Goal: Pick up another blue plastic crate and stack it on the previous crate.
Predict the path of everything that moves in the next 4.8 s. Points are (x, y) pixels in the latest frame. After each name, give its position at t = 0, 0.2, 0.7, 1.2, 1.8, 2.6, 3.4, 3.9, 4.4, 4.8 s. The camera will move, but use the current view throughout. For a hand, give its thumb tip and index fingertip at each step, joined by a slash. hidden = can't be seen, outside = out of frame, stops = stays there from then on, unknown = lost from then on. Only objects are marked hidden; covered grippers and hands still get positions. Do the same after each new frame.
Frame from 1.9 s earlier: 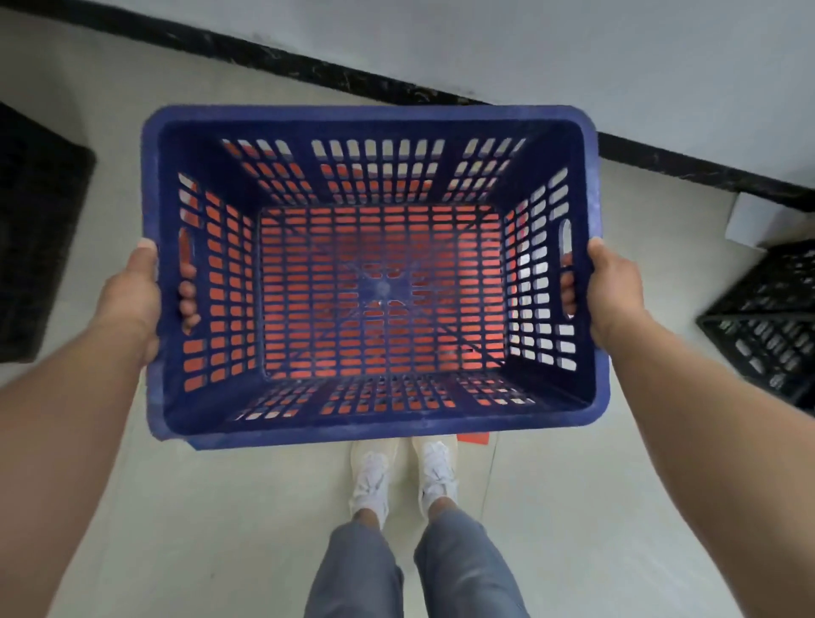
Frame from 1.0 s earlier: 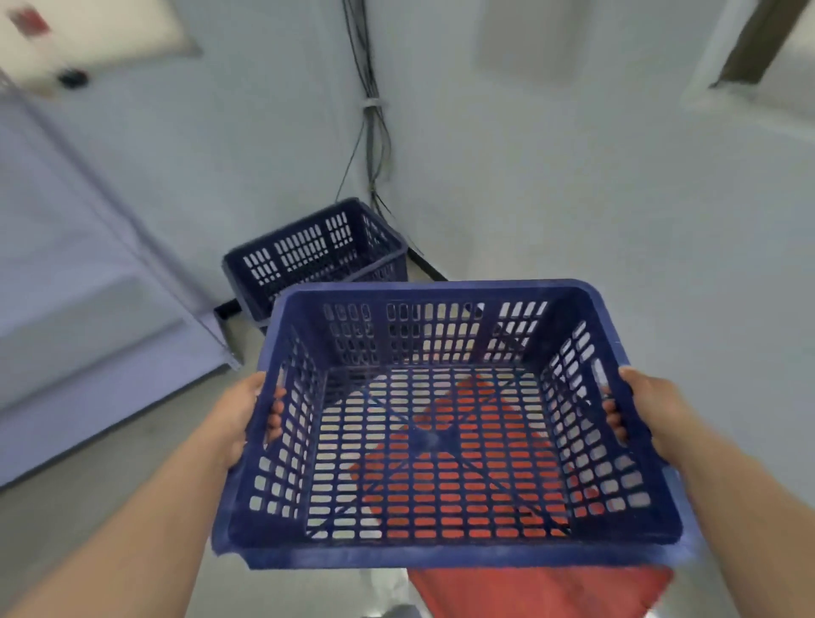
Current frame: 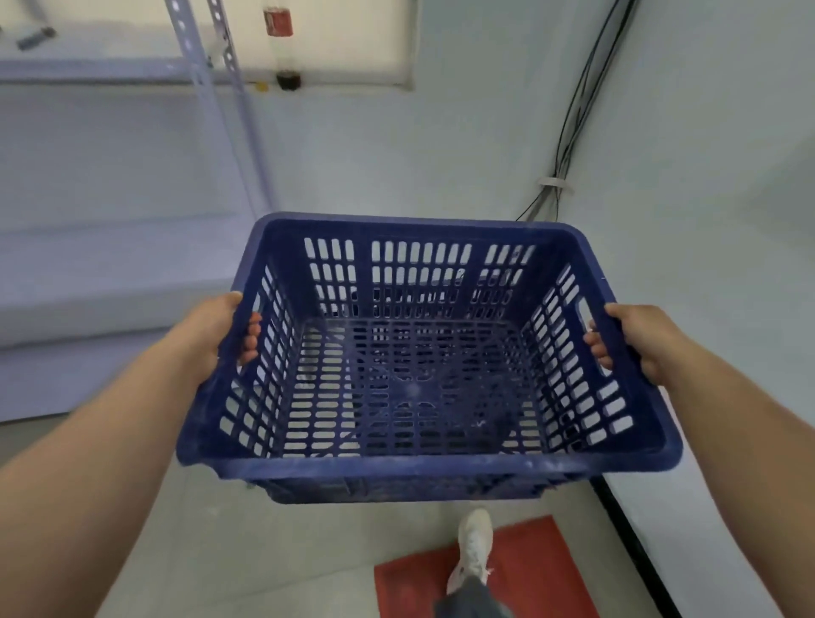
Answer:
blue plastic crate: (423, 359) (435, 322) (453, 264) (457, 281) (442, 287) (447, 290) (450, 281) stops
left hand: (241, 293)/(260, 320) (278, 264)/(296, 283) (331, 228)/(345, 239) (347, 242)/(362, 252) (344, 243)/(357, 254) (343, 242)/(357, 258) (392, 223)/(379, 223) (428, 236)/(432, 236) (500, 304)/(502, 307) (658, 491)/(659, 477)
right hand: (608, 306)/(590, 330) (588, 263)/(576, 284) (566, 202)/(560, 219) (562, 224)/(556, 238) (553, 230)/(547, 244) (552, 229)/(547, 238) (548, 221)/(553, 220) (584, 272)/(577, 274) (649, 401)/(631, 409) outside

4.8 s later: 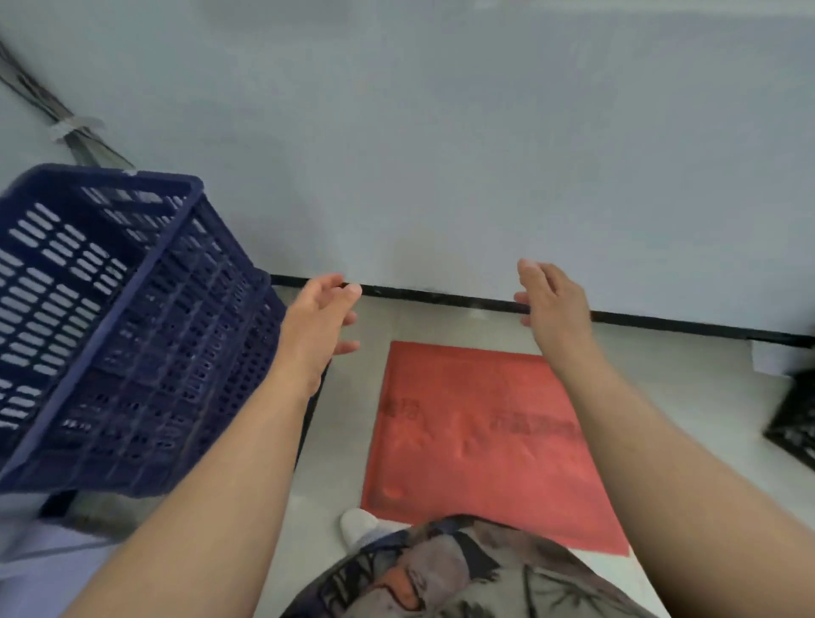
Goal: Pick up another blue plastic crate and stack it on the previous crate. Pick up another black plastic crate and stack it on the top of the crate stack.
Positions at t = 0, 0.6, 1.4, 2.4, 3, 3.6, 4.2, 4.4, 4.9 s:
black plastic crate: (796, 420) (796, 420) (796, 420) (796, 420) outside outside outside (790, 402) (631, 388)
left hand: (349, 283)/(345, 273) outside/(798, 314) outside outside outside outside (713, 388)/(689, 388) (630, 391)/(619, 405) (523, 367)/(529, 377)
right hand: (518, 258)/(511, 272) outside outside outside outside outside outside outside (730, 361)/(712, 373)

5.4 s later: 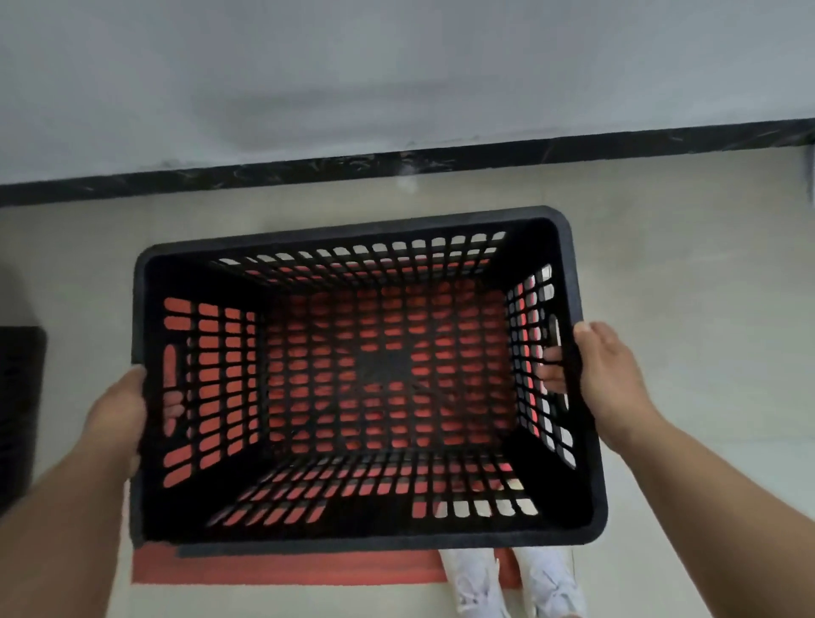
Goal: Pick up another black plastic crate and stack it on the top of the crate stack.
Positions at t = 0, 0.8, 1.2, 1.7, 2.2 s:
black plastic crate: (372, 380) (380, 376) (366, 393) (372, 397) (294, 441)
left hand: (131, 366)/(169, 385) (142, 368)/(180, 379) (113, 381)/(153, 396) (104, 390)/(143, 405) outside
right hand: (581, 326)/(558, 338) (578, 327)/(542, 364) (548, 369)/(519, 387) (554, 373)/(521, 393) (608, 407)/(549, 464)

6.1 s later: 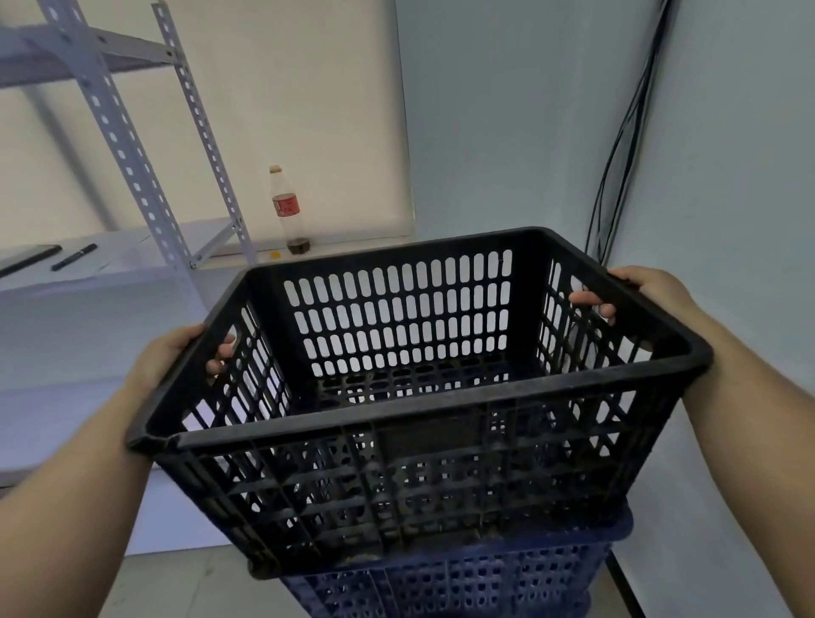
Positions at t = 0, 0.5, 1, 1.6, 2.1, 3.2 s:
black plastic crate: (418, 398) (421, 395) (425, 398) (426, 401) (423, 406) (421, 364)
right hand: (606, 270)/(583, 286) (603, 276)/(579, 289) (615, 281)/(592, 292) (626, 298)/(624, 320) (601, 314)/(623, 278) (572, 298)/(582, 252)

